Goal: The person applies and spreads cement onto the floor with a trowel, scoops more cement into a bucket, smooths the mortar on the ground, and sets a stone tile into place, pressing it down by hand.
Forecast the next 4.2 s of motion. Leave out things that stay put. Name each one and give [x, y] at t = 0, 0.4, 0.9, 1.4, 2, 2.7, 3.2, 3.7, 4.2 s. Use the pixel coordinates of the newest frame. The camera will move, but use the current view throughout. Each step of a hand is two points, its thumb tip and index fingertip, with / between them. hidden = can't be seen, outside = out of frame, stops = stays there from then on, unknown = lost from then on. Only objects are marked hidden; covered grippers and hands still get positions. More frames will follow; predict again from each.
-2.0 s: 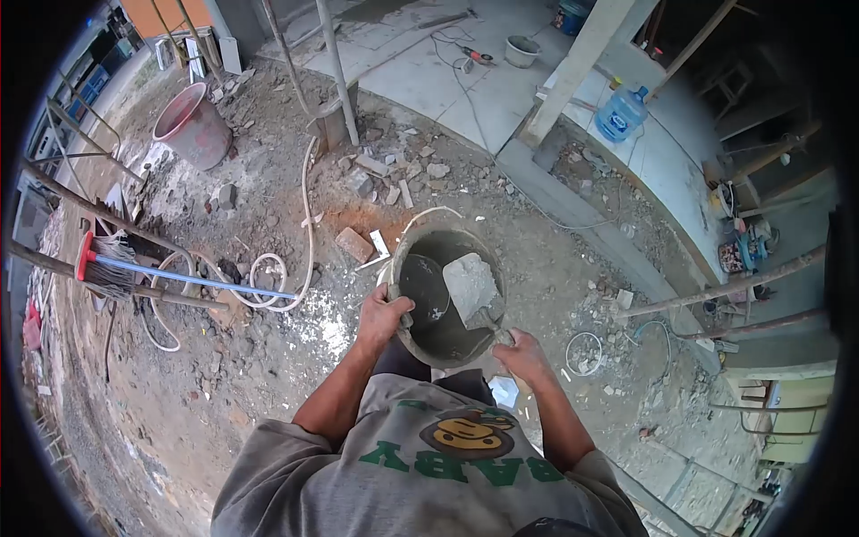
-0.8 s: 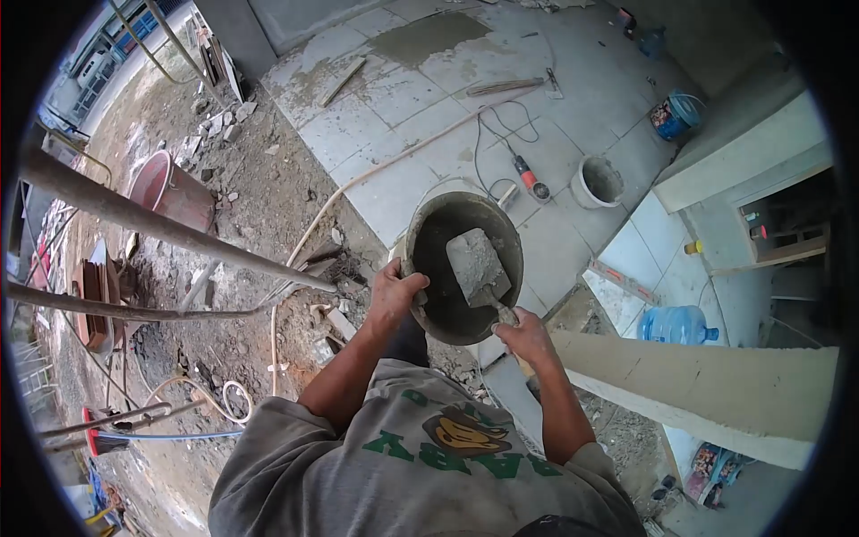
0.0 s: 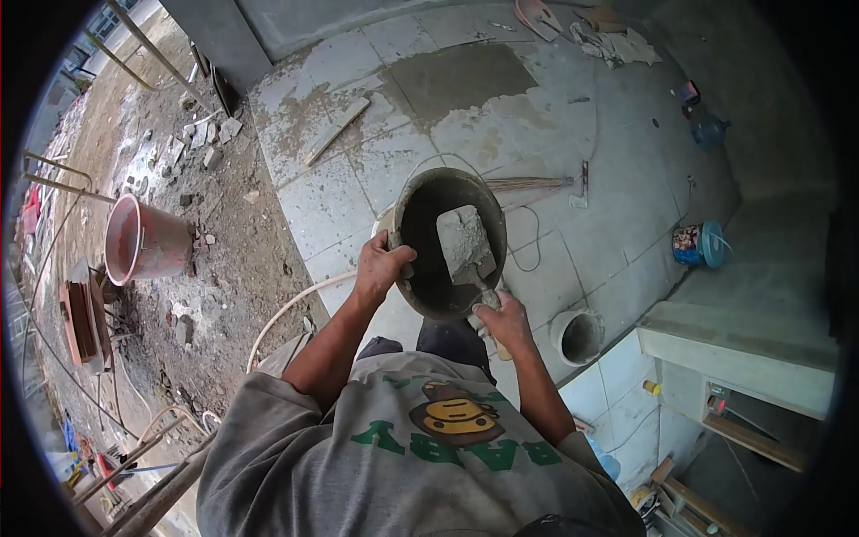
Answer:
cement-coated bucket with wire handle: [446, 244] [481, 85] [445, 24] [401, 56] [426, 128] [421, 148] stops
trowel with wooden handle: [467, 250] [495, 101] [483, 20] [458, 36] [435, 74] [429, 94] [427, 89] [418, 74] [413, 70]
left hand: [411, 252]/[408, 248] [455, 97]/[453, 95] [436, 30]/[432, 34] [401, 61]/[400, 66] [425, 135]/[428, 140] [413, 154]/[416, 166] [414, 157]/[417, 168] [412, 150]/[414, 159] [411, 150]/[409, 166]
right hand: [477, 306]/[485, 305] [521, 136]/[528, 138] [507, 33]/[514, 37] [488, 40]/[488, 41] [456, 71]/[458, 70] [450, 87]/[450, 86] [447, 84]/[446, 83] [436, 71]/[436, 70] [430, 66]/[430, 65]

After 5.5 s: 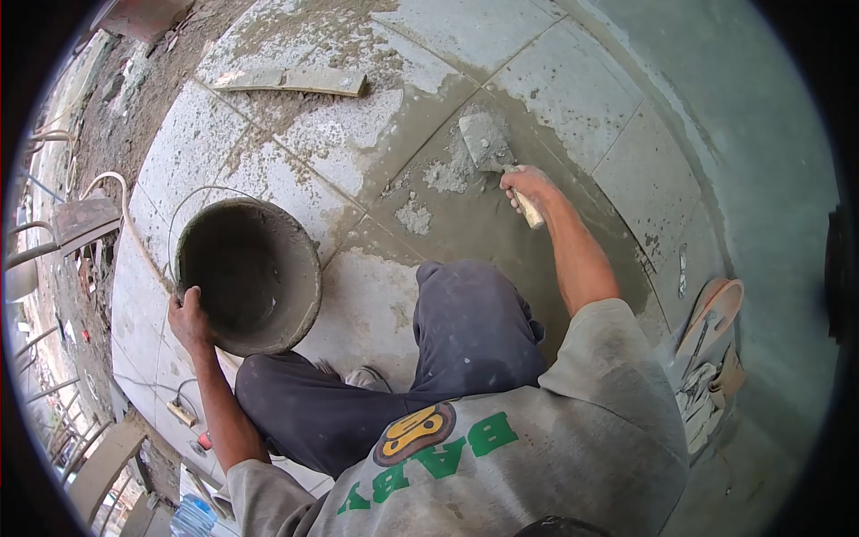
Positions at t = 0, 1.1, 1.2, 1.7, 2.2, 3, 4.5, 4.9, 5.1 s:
trowel with wooden handle: [489, 145] [485, 136] [486, 141] [509, 165] [527, 184] [555, 245] [545, 264] [528, 229] [501, 222]
left hand: [191, 288]/[191, 299] [191, 287]/[190, 294] [192, 287]/[190, 295] [192, 287]/[190, 292] [191, 276]/[187, 281] [192, 272]/[188, 283] [191, 267]/[189, 276] [200, 268]/[196, 279] [200, 268]/[197, 279]
right hand: [503, 186]/[508, 183] [495, 173]/[501, 173] [497, 180]/[502, 179] [514, 206]/[520, 205] [525, 226]/[531, 225] [543, 290]/[545, 286] [545, 314]/[553, 303] [529, 282]/[542, 264] [519, 271]/[531, 250]

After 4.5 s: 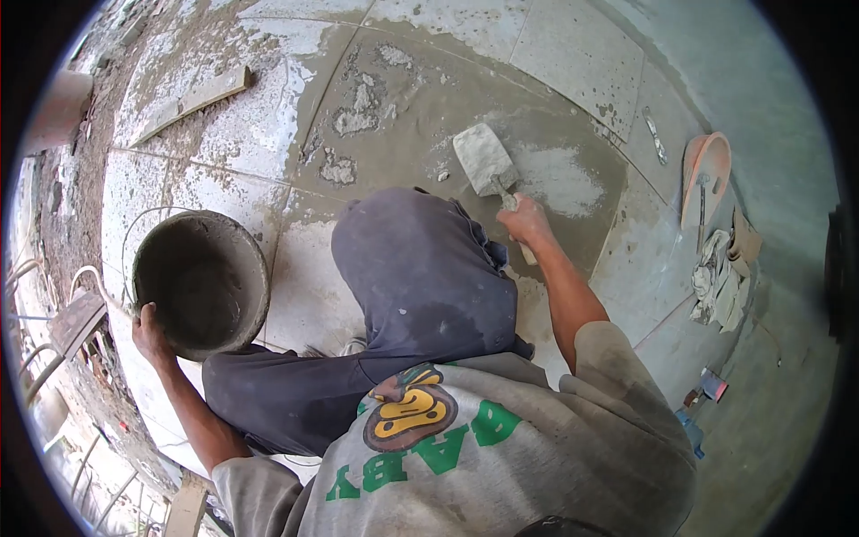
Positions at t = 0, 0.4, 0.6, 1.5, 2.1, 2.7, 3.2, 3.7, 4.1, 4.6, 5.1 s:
trowel with wooden handle: [486, 162] [450, 133] [418, 138] [407, 89] [412, 104] [186, 263] [205, 268] [238, 293] [231, 317] [232, 257] [547, 210]
left hand: [147, 302]/[152, 312] [150, 298]/[156, 311] [151, 298]/[155, 311] [151, 301]/[154, 311] [152, 301]/[155, 310] [152, 300]/[156, 311] [157, 308]/[163, 322] [166, 309]/[167, 314] [166, 303]/[170, 321] [144, 286]/[153, 300] [143, 274]/[148, 282]
right hand: [505, 214]/[513, 201] [472, 186]/[483, 164] [456, 178]/[465, 153] [439, 160]/[453, 140] [448, 154]/[458, 134] [222, 237]/[217, 227] [239, 280]/[237, 272] [266, 307]/[266, 302] [254, 334]/[254, 331] [281, 290]/[279, 274] [511, 247]/[523, 241]

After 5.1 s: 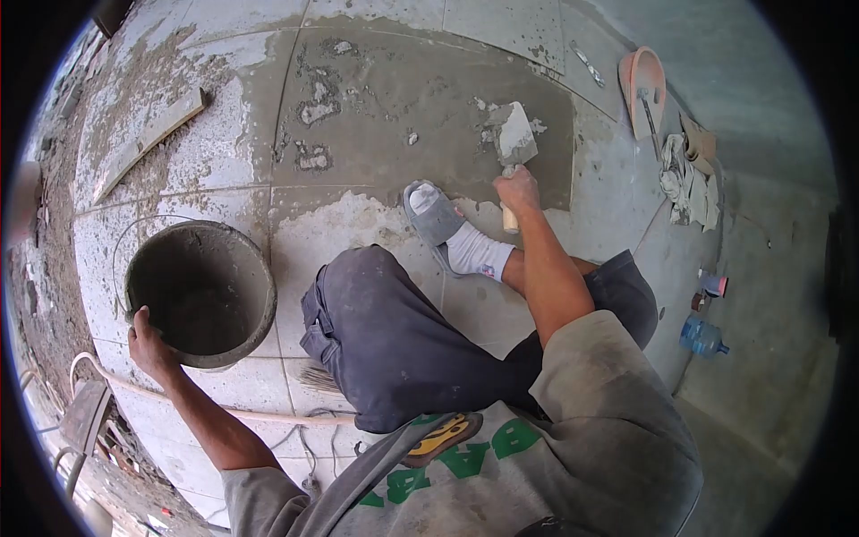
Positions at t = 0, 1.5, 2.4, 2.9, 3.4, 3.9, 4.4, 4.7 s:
cement-coated bucket with wire handle: [201, 294] [206, 321] [220, 393] [225, 383] stops
trowel with wooden handle: [517, 140] [277, 147] [250, 401] stops
left hand: [142, 307]/[148, 320] [171, 373]/[177, 372] [162, 434]/[169, 449] [229, 244]/[219, 239] [600, 361]/[562, 361] [702, 439]/[681, 431] [723, 432]/[707, 426] [769, 394]/[754, 394]
right hand: [496, 180]/[504, 175] [326, 227]/[334, 210] [636, 131]/[624, 123] [656, 187]/[653, 180] [699, 294]/[702, 262] [738, 363]/[739, 352] [785, 313]/[781, 312] [799, 274]/[794, 275]

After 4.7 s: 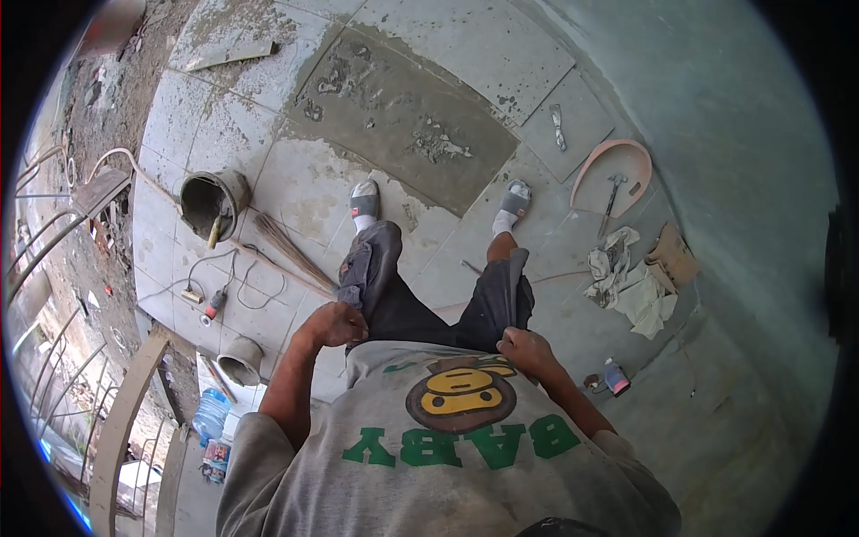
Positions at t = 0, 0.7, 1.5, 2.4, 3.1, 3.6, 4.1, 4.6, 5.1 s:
trowel with wooden handle: [220, 216] [220, 216] [220, 216] hidden [466, 145] [444, 121] [443, 133] [460, 93] [460, 125]
left hand: [362, 337]/[362, 333] [495, 341]/[491, 342] [310, 244]/[317, 244] unknown
right hand: [500, 343]/[508, 346] [583, 308]/[590, 305] [290, 221]/[299, 218] unknown

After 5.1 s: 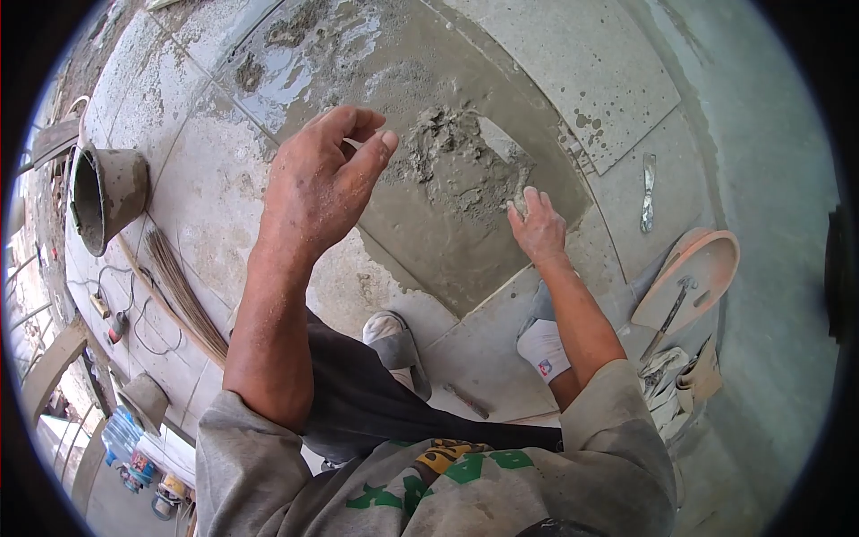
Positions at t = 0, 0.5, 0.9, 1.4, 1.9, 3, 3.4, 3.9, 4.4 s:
trowel with wooden handle: [503, 142] [445, 152] [514, 194] [508, 179] [484, 155] [473, 127] [452, 197] [486, 213] [487, 193]
left hand: [386, 138]/[366, 128] [376, 143]/[360, 133] [407, 139]/[392, 130] [418, 147]/[400, 137] [424, 132]/[407, 126] [415, 150]/[399, 139] [415, 152]/[395, 138] unknown
right hand: [510, 208]/[524, 195] [464, 214]/[478, 200] [495, 244]/[514, 242] [476, 222]/[498, 220] [464, 205]/[480, 209] [456, 165]/[466, 175] [448, 239]/[461, 235] [468, 252]/[479, 250] [473, 238]/[481, 242]

